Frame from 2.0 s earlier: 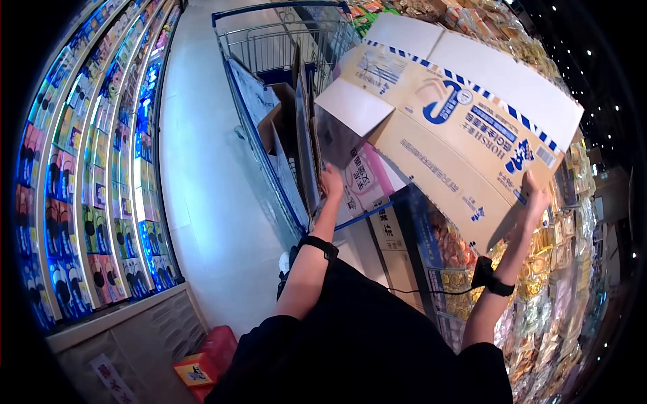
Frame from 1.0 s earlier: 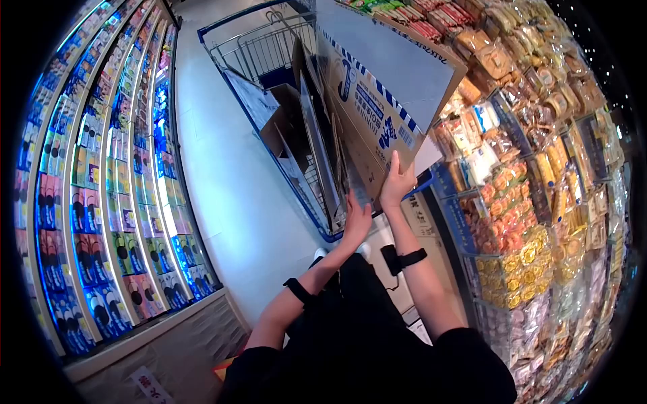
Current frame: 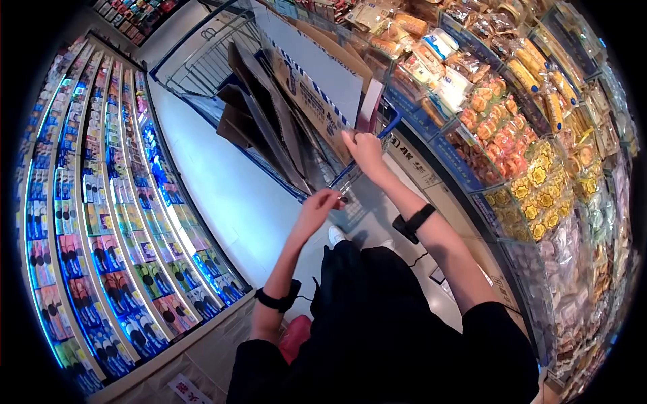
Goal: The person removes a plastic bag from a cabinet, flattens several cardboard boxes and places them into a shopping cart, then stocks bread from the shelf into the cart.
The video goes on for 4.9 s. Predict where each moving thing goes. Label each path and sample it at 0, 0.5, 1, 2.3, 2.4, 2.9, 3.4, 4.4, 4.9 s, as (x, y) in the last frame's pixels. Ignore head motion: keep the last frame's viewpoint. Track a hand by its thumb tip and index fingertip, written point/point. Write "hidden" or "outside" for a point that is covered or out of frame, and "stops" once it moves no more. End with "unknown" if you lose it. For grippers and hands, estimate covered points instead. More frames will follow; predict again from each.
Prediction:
flattened HORSH cardboard box: (311, 86) (528, 149) hidden hidden hidden hidden hidden hidden hidden
left hand: (337, 194)/(342, 194) outside unknown
right hand: (340, 135)/(355, 143) (439, 246)/(439, 246) unknown

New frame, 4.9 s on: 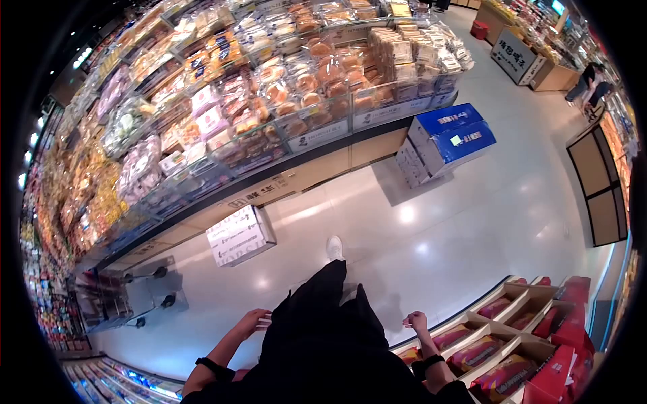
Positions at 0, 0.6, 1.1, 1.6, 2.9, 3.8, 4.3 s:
white HORSH cake box: (241, 235) (241, 235) (241, 235) (239, 238) (267, 248) (376, 198) (457, 153)
left hand: (264, 307)/(270, 309) (264, 235)/(269, 238) (254, 308)/(258, 311) (214, 258)/(214, 262) (242, 256)/(240, 261) (319, 194)/(318, 199) (409, 138)/(406, 140)
right hand: (409, 312)/(406, 315) (406, 238)/(405, 238) (340, 212)/(343, 212) (252, 227)/(259, 224) (281, 237)/(287, 234) (432, 191)/(440, 192) (508, 135)/(511, 137)

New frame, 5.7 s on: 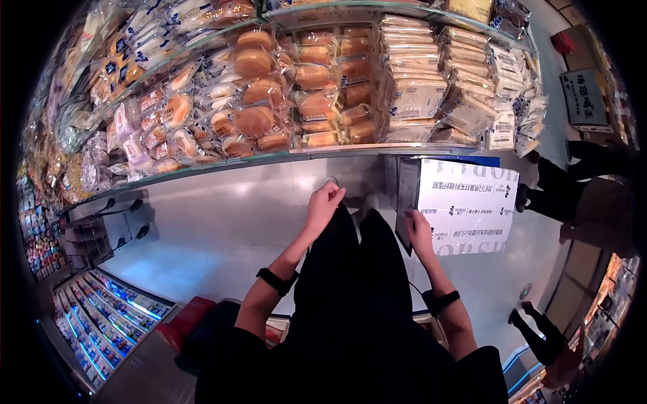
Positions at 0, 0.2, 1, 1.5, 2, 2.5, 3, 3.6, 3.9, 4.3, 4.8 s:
white HORSH cake box: (465, 206) (463, 209) (459, 208) (459, 208) (459, 208) (451, 213) (461, 209) (456, 208) stops
left hand: (342, 189)/(336, 194) (340, 166)/(333, 168) (351, 155)/(357, 132) (364, 167)/(372, 145) (451, 244)/(463, 234) (448, 241)/(459, 233) (450, 243)/(461, 233) (450, 239)/(459, 226) (450, 239)/(457, 226) (448, 237)/(457, 225) (444, 238)/(448, 233)
right hand: (407, 218)/(408, 210) (409, 212)/(407, 208) (415, 204)/(413, 199) (378, 267)/(379, 265) (386, 299)/(385, 298) (381, 284)/(379, 283) (392, 276)/(391, 273) (452, 242)/(451, 241) (447, 236)/(449, 237) stops

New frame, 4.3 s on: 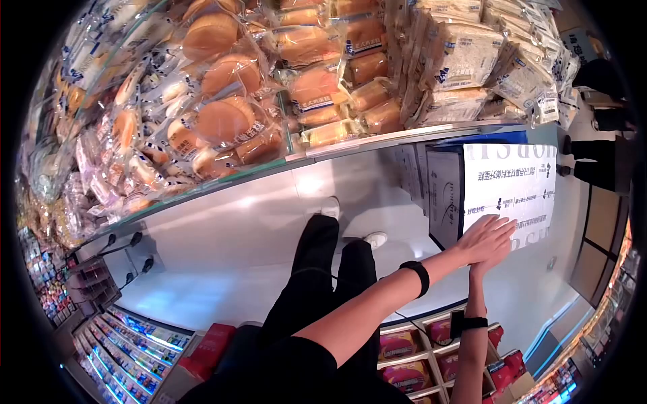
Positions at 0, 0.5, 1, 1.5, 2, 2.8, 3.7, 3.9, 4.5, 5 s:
white HORSH cake box: (503, 195) (502, 197) (494, 198) (490, 197) (489, 211) (485, 177) (452, 186) (454, 188) (519, 191) (521, 205)
left hand: (505, 240)/(513, 223) (501, 241)/(504, 235) (429, 230)/(432, 224) (417, 239)/(421, 236) (494, 244)/(498, 243) (483, 219)/(472, 208) (466, 203)/(444, 202) (469, 199)/(448, 200) (474, 193)/(457, 205) (467, 236)/(448, 229)
right hand: (492, 231)/(497, 231) (492, 232)/(494, 234) (497, 232)/(495, 237) (498, 234)/(494, 240) (450, 294)/(442, 295) (494, 281)/(491, 281) (552, 221)/(553, 210) (551, 222)/(553, 208) (562, 171)/(558, 157) (551, 211)/(553, 192)

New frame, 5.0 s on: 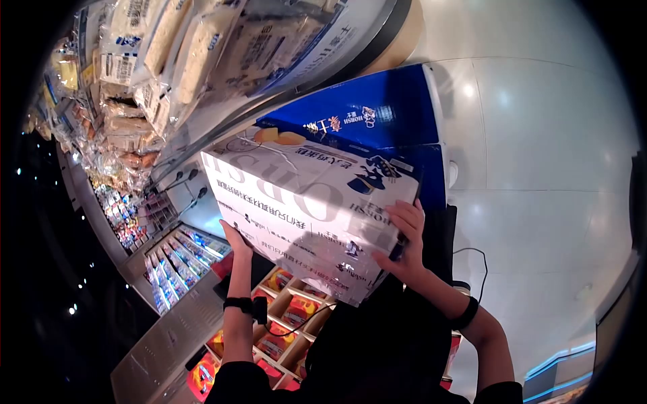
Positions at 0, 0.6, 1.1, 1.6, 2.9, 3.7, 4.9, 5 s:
white HORSH cake box: (313, 207) (316, 204) (313, 198) (313, 197) (262, 196) (220, 225) (202, 196) (202, 196)
left hand: (221, 216)/(233, 205) (222, 214)/(230, 204) (223, 212)/(229, 205) (223, 212)/(230, 205) (228, 213)/(240, 207) (208, 265)/(211, 264) (143, 183)/(142, 179) (138, 181)/(138, 177)
right hand: (371, 247)/(389, 212) (377, 272)/(401, 249) (376, 276)/(400, 254) (374, 275)/(399, 254) (315, 96)/(341, 54) (243, 246)/(250, 242) (121, 167)/(119, 153) (115, 158)/(114, 143)

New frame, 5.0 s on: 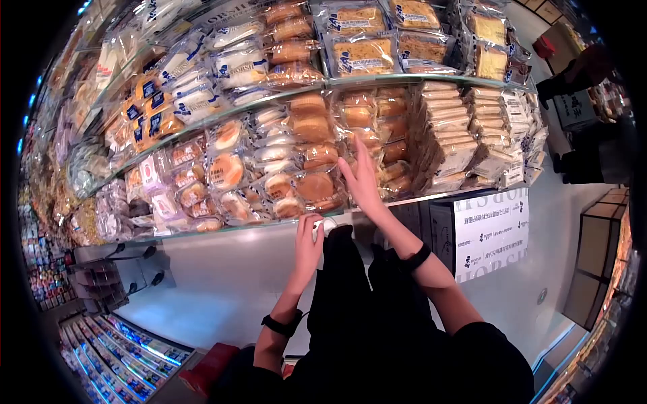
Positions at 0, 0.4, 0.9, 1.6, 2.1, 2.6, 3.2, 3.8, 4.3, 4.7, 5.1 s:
blue metal shopping cart: (101, 285) (101, 285) (101, 285) (101, 285) (101, 285) (101, 285) (101, 285) (101, 285) (99, 289) (101, 292) (113, 299)
small wrapped bread packet: hidden (381, 122) (400, 176) (405, 218) (291, 291) (233, 306) (145, 276) (126, 280) (120, 285) (132, 293) (177, 309)
left hand: (321, 223)/(320, 217) (319, 216)/(320, 213) (345, 223)/(345, 220) (344, 258)/(340, 251) (251, 326)/(249, 324) (217, 315)/(217, 312) (134, 299)/(132, 297) (100, 293)/(97, 296) (102, 289)/(102, 291) (110, 294)/(110, 295) (126, 301)/(124, 301)
right hand: (341, 160)/(357, 139) (366, 144)/(371, 121) (401, 190)/(417, 178) (405, 223)/(408, 208) (295, 301)/(289, 283) (236, 315)/(239, 297) (148, 283)/(149, 269) (127, 284)/(125, 276) (120, 289)/(120, 280) (133, 298)/(134, 291) (176, 314)/(180, 309)

